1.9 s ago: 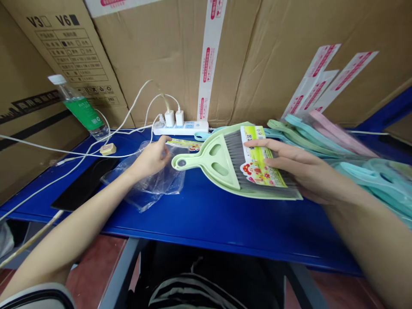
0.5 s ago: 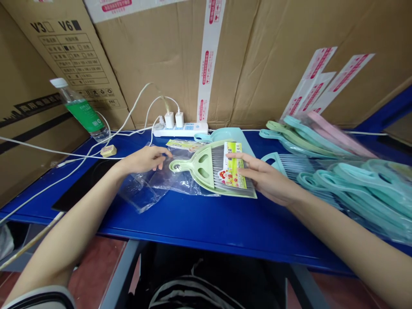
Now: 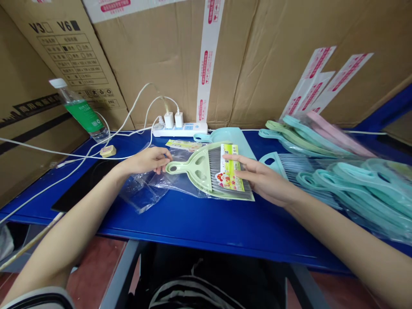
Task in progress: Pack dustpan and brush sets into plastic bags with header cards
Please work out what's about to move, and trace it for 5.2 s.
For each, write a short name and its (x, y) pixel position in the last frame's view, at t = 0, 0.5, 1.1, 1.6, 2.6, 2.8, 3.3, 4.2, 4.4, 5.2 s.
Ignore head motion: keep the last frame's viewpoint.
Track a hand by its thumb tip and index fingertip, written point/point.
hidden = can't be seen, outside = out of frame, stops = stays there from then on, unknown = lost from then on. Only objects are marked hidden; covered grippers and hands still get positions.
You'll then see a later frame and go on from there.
green dustpan and brush set with header card: (213, 171) (213, 173) (210, 173) (200, 174) (197, 174) (197, 174) (196, 173) (185, 175) (186, 176) (193, 174)
clear plastic bag: (185, 173) (187, 175) (187, 177) (192, 175) (194, 178) (195, 178) (195, 177) (190, 178) (192, 182) (199, 185)
left hand: (171, 161)/(171, 165) (169, 170)/(169, 172) (170, 167)/(169, 172) (162, 160)/(162, 165) (159, 160)/(160, 164) (159, 159)/(160, 164) (158, 160)/(159, 166) (149, 154)/(151, 158) (151, 151)/(151, 153) (165, 149)/(167, 136)
right hand: (228, 171)/(217, 154) (229, 176)/(217, 158) (227, 170)/(217, 150) (228, 170)/(218, 156) (220, 181)/(211, 167) (217, 183)/(212, 170) (229, 179)/(223, 178) (224, 187)/(220, 187) (227, 185)/(221, 192) (233, 172)/(212, 161)

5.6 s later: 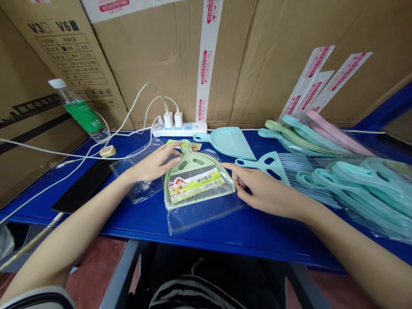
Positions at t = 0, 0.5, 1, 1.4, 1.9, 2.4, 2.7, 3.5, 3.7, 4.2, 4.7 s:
green dustpan and brush set with header card: (195, 175) (199, 174) (204, 176) stops
clear plastic bag: (199, 186) (201, 187) (204, 188) stops
left hand: (180, 159)/(183, 146) (194, 200)/(205, 195) (191, 193)/(204, 194) (193, 189)/(205, 190) (176, 195)/(193, 192) (195, 188)/(190, 193) (195, 187)/(195, 191) (202, 189)/(192, 194) (200, 192)/(190, 198) (180, 197)/(184, 204) (173, 200)/(178, 209)
right hand: (236, 184)/(213, 167) (223, 179)/(211, 167) (230, 187)/(215, 168) (235, 186)/(217, 174) (238, 186)/(221, 183) (217, 197)/(218, 197) (216, 190)/(219, 195) (217, 185)/(213, 193) (221, 186)/(217, 195) (240, 199)/(224, 203) (243, 201)/(225, 206)

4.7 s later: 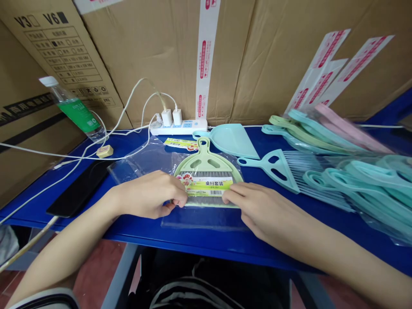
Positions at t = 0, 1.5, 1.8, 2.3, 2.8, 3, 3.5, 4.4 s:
clear plastic bag: (205, 189) (209, 189) (208, 189) (208, 188) (209, 188) (209, 188) (207, 182) (207, 179)
left hand: (170, 204)/(176, 214) (166, 195)/(180, 204) (162, 195)/(176, 204) (161, 203)/(177, 205) (164, 207)/(171, 220) (162, 205)/(170, 215) (171, 199)/(173, 205) (189, 201)/(184, 198)
right hand: (245, 205)/(226, 209) (270, 201)/(240, 204) (266, 200)/(243, 205) (254, 206)/(252, 214) (255, 208)/(245, 215) (253, 210)/(247, 219) (237, 202)/(241, 214) (229, 191)/(237, 204)

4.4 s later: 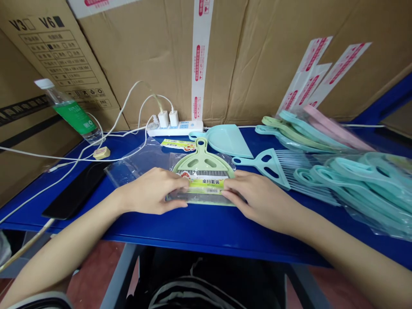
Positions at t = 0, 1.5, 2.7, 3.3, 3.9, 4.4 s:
green dustpan and brush set with header card: (203, 174) (202, 172) (203, 174) (201, 174) (201, 173) (201, 166)
clear plastic bag: (203, 178) (202, 176) (203, 177) (201, 177) (201, 176) (201, 169)
left hand: (185, 199)/(181, 197) (177, 184)/(201, 188) (161, 176)/(169, 187) (172, 182)/(166, 188) stops
right hand: (224, 189)/(232, 202) (227, 186)/(206, 188) (238, 187)/(234, 195) (234, 186)/(237, 193) (225, 184)/(237, 187) (222, 174)/(229, 163)

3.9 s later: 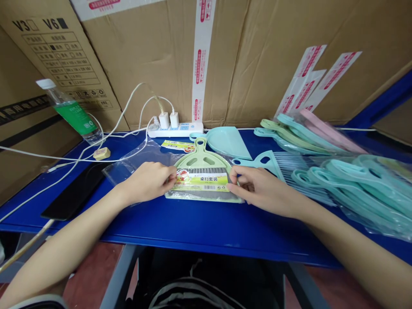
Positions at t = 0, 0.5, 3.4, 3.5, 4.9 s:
green dustpan and brush set with header card: (202, 173) (202, 166) (411, 178) outside outside
clear plastic bag: (202, 177) (203, 170) (411, 179) outside outside
light blue hand brush: (276, 167) (276, 167) (276, 167) (276, 167) (236, 191)
left hand: (172, 180)/(167, 185) (173, 180)/(168, 186) (190, 185)/(183, 191) (190, 186)/(182, 192) (188, 185)/(180, 192)
right hand: (226, 185)/(238, 188) (223, 174)/(230, 164) (384, 174)/(369, 153) (379, 172)/(364, 147) (218, 171)/(219, 175)

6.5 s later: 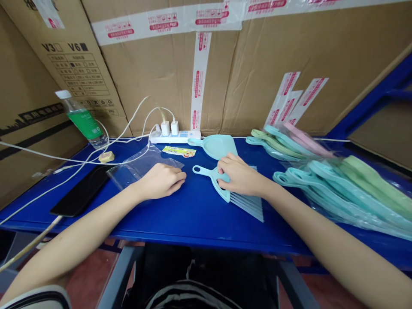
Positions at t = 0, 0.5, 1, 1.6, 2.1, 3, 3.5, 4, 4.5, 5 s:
light blue hand brush: (229, 187) (228, 186) (230, 181) (227, 159) (224, 184) (219, 172) (219, 172) (219, 172) (216, 190) (210, 190)
light blue dustpan: (218, 146) (218, 146) (218, 146) (216, 153) (230, 195) (220, 181) (220, 181) (220, 181) (219, 187) (215, 185)
left hand: (181, 180)/(177, 185) (180, 178)/(176, 183) (183, 162)/(186, 161) (216, 169)/(215, 171) (214, 185)/(209, 183) (186, 177)/(189, 178) unknown
right hand: (219, 180)/(222, 179) (219, 179)/(221, 178) (224, 173)/(226, 172) (229, 152)/(229, 151) (214, 176)/(214, 175) (168, 189)/(158, 183) (139, 201)/(144, 193) (147, 195)/(145, 191) (197, 179)/(187, 162) (193, 179)/(184, 159)

